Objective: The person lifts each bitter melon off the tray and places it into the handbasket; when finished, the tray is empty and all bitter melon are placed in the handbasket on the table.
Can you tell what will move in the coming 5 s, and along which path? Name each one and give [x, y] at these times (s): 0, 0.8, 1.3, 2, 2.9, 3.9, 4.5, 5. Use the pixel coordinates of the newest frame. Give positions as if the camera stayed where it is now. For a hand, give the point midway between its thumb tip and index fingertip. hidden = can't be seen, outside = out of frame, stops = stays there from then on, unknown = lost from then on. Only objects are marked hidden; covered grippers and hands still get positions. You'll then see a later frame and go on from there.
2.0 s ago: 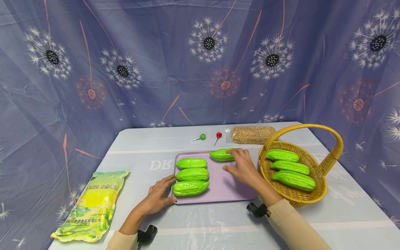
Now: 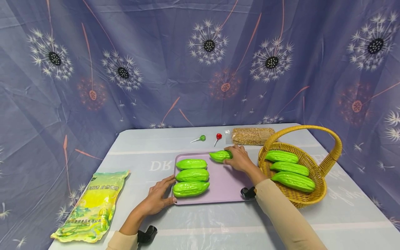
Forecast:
green bitter melon: [224, 156] [224, 159] [223, 159] [229, 161] [244, 166] [278, 174] [289, 179] [291, 184]
right hand: [224, 156] [227, 160] [226, 160] [232, 162] [248, 167] [281, 176] [293, 182] [297, 187]

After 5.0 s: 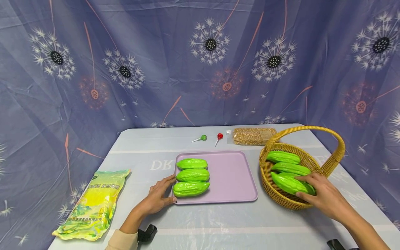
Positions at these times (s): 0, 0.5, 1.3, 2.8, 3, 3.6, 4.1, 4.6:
green bitter melon: [292, 185] [292, 189] [290, 192] stops
right hand: [298, 189] [297, 193] [294, 195] [291, 189] [289, 185] [261, 179] [236, 182] [213, 185]

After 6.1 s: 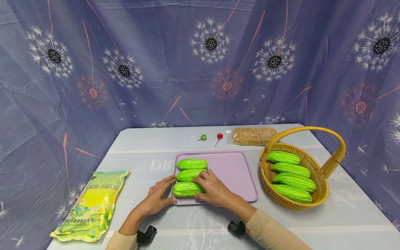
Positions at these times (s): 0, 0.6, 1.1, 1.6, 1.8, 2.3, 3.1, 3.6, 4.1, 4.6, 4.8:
green bitter melon: [191, 189] [197, 185] [212, 179] [237, 175] [248, 176] [271, 176] [287, 173] [285, 170] [282, 167] [279, 166] [278, 167]
right hand: [192, 191] [200, 188] [217, 182] [242, 179] [253, 179] [276, 179] [296, 177] [291, 173] [287, 169] [283, 167] [282, 168]

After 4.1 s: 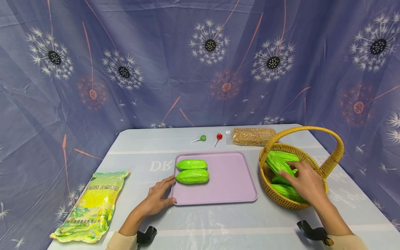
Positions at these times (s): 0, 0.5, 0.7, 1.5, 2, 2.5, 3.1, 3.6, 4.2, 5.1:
green bitter melon: [281, 167] [279, 166] [277, 166] [274, 167] [270, 168] stops
right hand: [286, 169] [282, 166] [281, 168] [276, 168] [273, 170] [275, 170] [268, 170] [249, 173] [220, 177] [199, 178]

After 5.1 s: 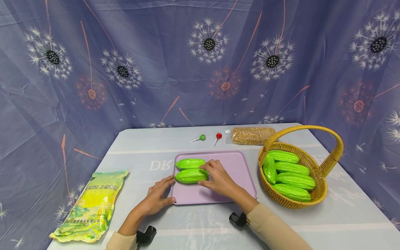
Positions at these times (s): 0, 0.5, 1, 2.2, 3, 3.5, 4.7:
green bitter melon: [192, 176] [192, 176] [191, 176] [199, 179] [206, 183] [212, 179] [265, 164]
right hand: [199, 177] [193, 178] [193, 177] [203, 179] [210, 184] [218, 180] [272, 166]

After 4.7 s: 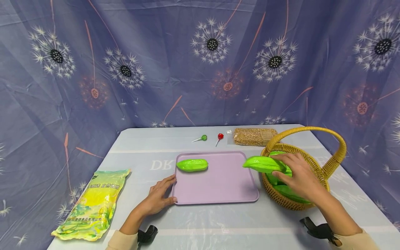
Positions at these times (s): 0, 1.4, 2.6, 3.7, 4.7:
green bitter melon: [267, 165] [292, 155] [288, 157] stops
right hand: [274, 167] [301, 156] [298, 157] [296, 158] [289, 157]

